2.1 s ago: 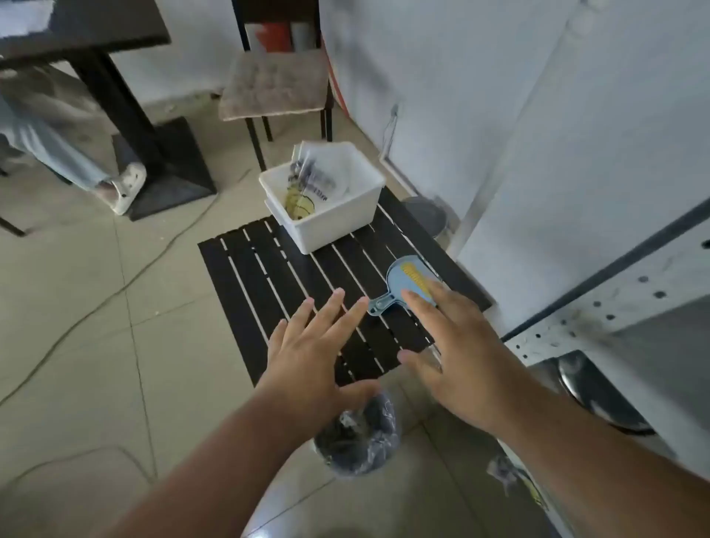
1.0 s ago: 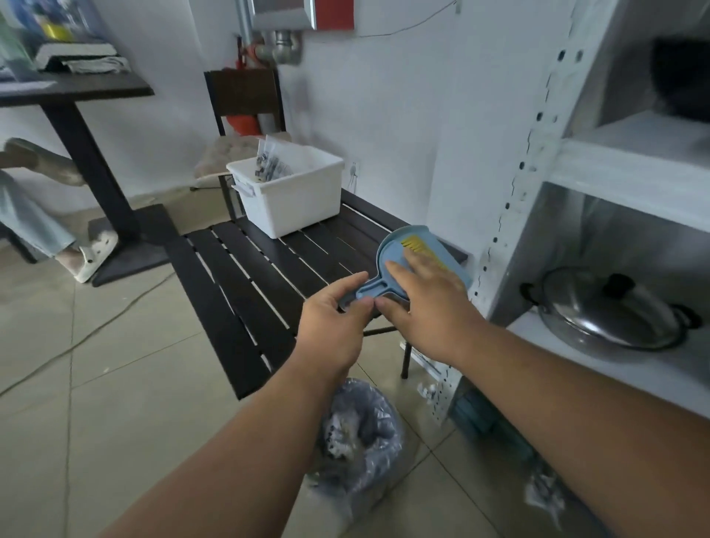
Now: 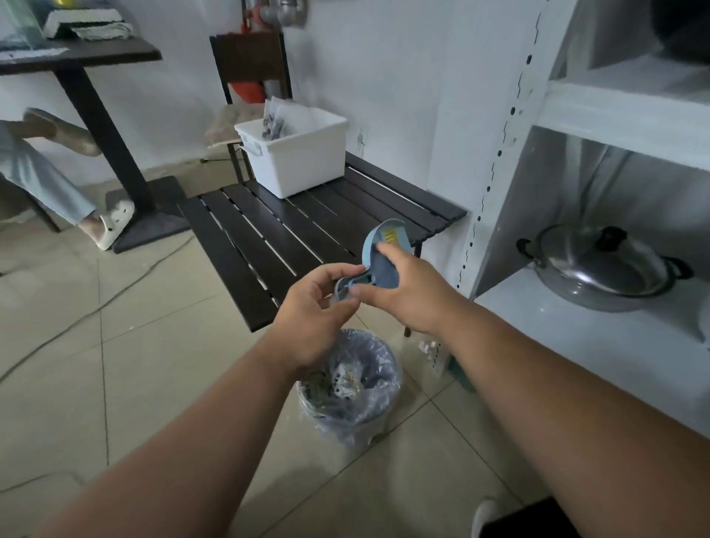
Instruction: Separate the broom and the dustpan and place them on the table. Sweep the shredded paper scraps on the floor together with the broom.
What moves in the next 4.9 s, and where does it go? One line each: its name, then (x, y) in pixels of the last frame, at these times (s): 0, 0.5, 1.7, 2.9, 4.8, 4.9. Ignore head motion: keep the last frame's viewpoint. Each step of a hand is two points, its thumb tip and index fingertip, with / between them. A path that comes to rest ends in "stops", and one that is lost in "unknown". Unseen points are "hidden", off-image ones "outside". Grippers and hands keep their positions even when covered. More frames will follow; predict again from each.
small blue dustpan: (379, 251) (407, 264) (360, 211) hidden hidden hidden
blue hand broom with yellow bristles: (387, 257) (416, 276) (434, 236) (405, 332) (395, 343) (400, 342)
left hand: (357, 299)/(361, 273) (386, 331)/(395, 299) (360, 228)/(358, 210) (401, 362)/(388, 354) (398, 357)/(389, 348) (398, 356)/(389, 349)
right hand: (349, 287)/(376, 240) (379, 313)/(396, 274) (441, 253)/(448, 238) (416, 349)/(411, 336) (403, 349)/(406, 352) (409, 341)/(411, 344)

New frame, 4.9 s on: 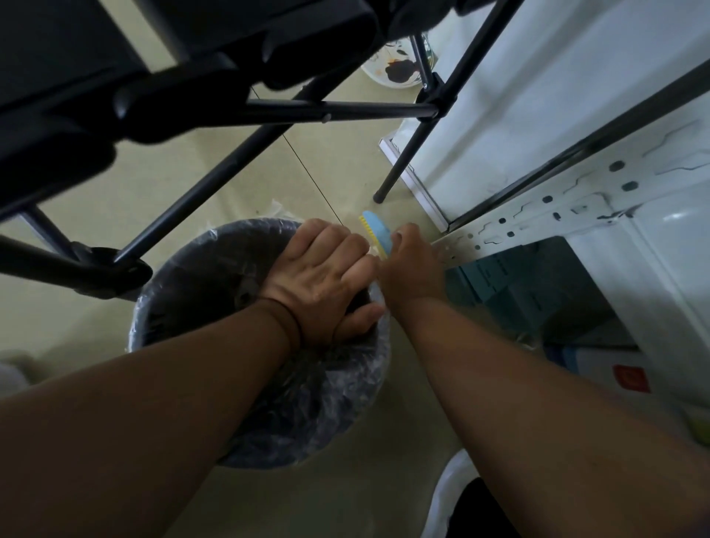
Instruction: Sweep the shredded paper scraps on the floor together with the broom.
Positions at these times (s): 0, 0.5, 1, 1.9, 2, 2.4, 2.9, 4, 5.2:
blue hand broom with yellow bristles: (376, 233) (381, 263) (391, 205) (394, 209) (402, 211) (434, 206) (385, 211) (395, 321) outside
left hand: (384, 295)/(360, 261) (374, 303)/(348, 273) (375, 301)/(347, 270) (378, 301)/(352, 270) (378, 301)/(353, 270) (378, 300)/(353, 268) (378, 301)/(353, 270) (372, 321)/(363, 279) outside
right hand: (395, 236)/(396, 240) (407, 253)/(404, 264) (396, 238)/(397, 235) (375, 231)/(380, 220) (376, 232)/(386, 221) (398, 209)/(409, 205) (373, 224)/(374, 213) (390, 355)/(375, 337) outside

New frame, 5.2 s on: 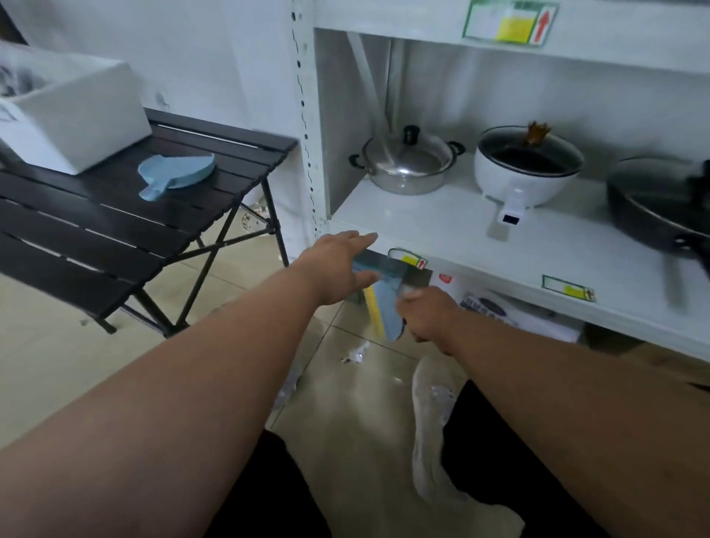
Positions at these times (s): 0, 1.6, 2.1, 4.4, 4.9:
blue hand broom with yellow bristles: (384, 310) (410, 356) (412, 364) hidden (411, 333)
left hand: (379, 275)/(375, 230) (396, 240)/(392, 216) (402, 260)/(419, 237) (396, 248)/(414, 238) (393, 250)/(414, 240)
right hand: (402, 304)/(398, 311) (423, 354)/(424, 366) (425, 373)/(424, 386) unknown

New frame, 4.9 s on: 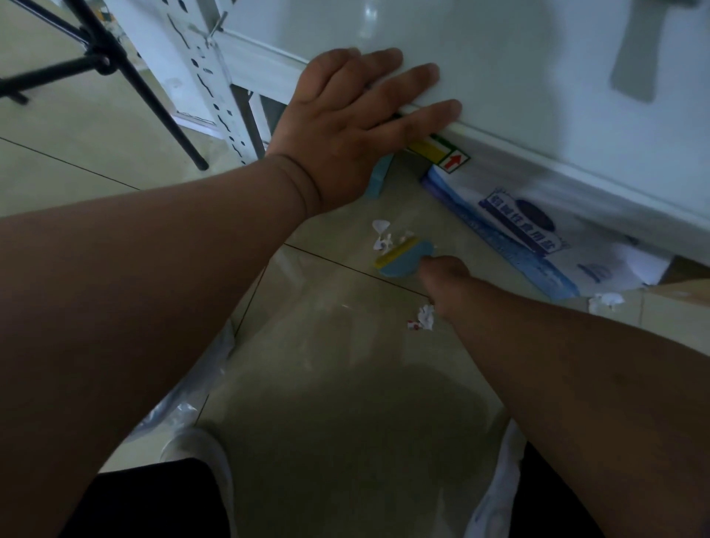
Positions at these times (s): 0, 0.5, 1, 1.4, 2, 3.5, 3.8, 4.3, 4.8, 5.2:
blue hand broom with yellow bristles: (404, 257) (436, 302) (408, 252) (393, 240) (440, 286) (440, 305) (456, 309) (417, 316) (479, 331) (532, 357)
left hand: (388, 122)/(444, 96) (402, 143)/(445, 85) (395, 134)/(447, 107) (414, 131)/(454, 107) (418, 150)/(454, 101) (417, 163)/(458, 104) (408, 160)/(453, 102) (410, 167)/(458, 105) (424, 183)/(477, 109) (478, 358)/(503, 251)
right hand: (424, 271)/(435, 274) (464, 307)/(455, 314) (422, 275)/(420, 291) (410, 249)/(405, 261) (466, 291)/(465, 299) (467, 305)/(476, 326) (487, 319)/(487, 331) (448, 316)/(448, 323) (513, 332)/(508, 344) (590, 374)/(586, 341)

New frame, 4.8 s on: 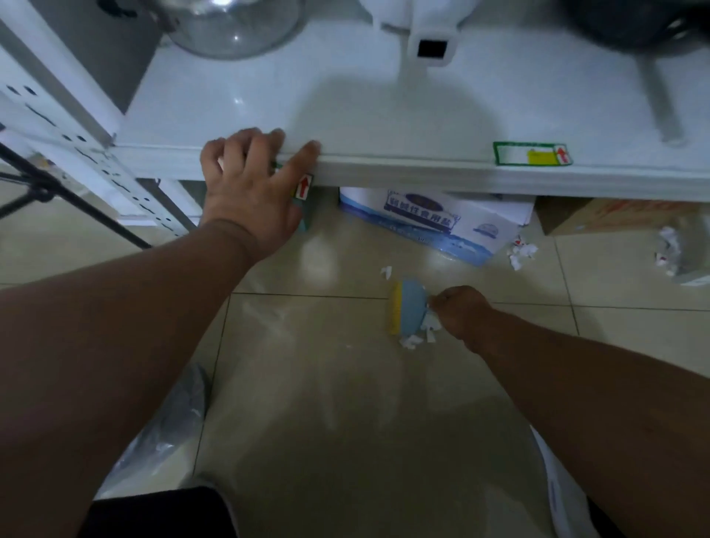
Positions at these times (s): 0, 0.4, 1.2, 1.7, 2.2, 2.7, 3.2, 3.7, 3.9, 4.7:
blue hand broom with yellow bristles: (407, 307) (435, 307) (432, 332) (406, 325) (407, 323) (477, 300) (390, 284) (467, 285) (496, 291) (495, 340)
left hand: (292, 202)/(304, 143) (364, 312)/(348, 228) (375, 402)/(366, 329) (378, 431)/(371, 350) (373, 392)/(374, 327) (379, 391)/(377, 331) (369, 390)/(377, 332) (374, 387)/(375, 333) (379, 389)/(376, 334) (433, 389)/(457, 347)
right hand: (431, 298)/(435, 311) (476, 303)/(472, 281) (462, 345)/(459, 345) (433, 311)/(428, 321) (430, 313)/(432, 315) (500, 290)/(513, 297) (410, 280)/(413, 288) (504, 281)/(502, 281) (538, 290)/(535, 287) (522, 321)/(519, 320)

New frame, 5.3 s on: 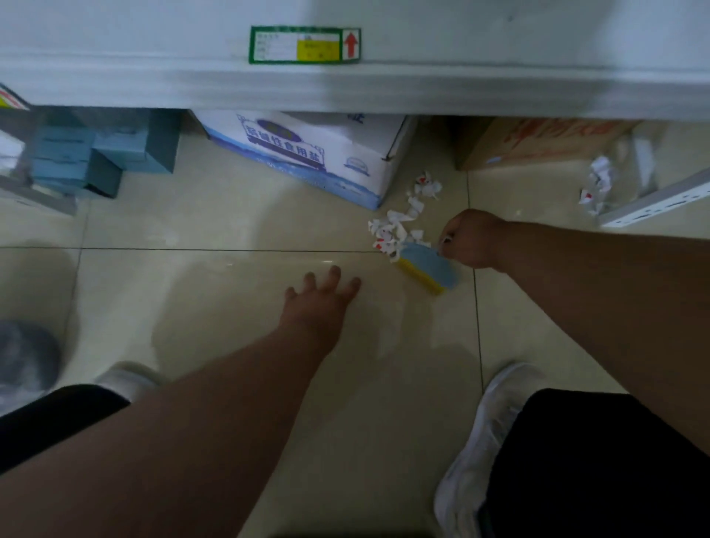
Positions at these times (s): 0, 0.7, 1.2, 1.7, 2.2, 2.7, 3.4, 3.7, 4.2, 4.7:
blue hand broom with yellow bristles: (426, 268) (458, 293) (437, 234) (444, 177) (422, 197) (435, 215) (421, 197) (416, 209) (408, 232) hidden
left hand: (331, 322)/(354, 275) (402, 239)/(450, 167) (395, 194)/(407, 188) (408, 157)/(412, 165) (415, 150)/(408, 169) (430, 197)/(438, 85) (424, 178)/(430, 89) (423, 193)/(433, 88) (407, 192)/(436, 86) (394, 161)/(429, 88)
right hand: (442, 247)/(449, 248) (481, 303)/(490, 288) (468, 254)/(461, 259) (475, 183)/(473, 182) (438, 202)/(441, 201) (451, 220)/(445, 217) (442, 209)/(437, 202) (426, 226)/(423, 217) (427, 240)/(421, 233) (404, 234)/(395, 229)

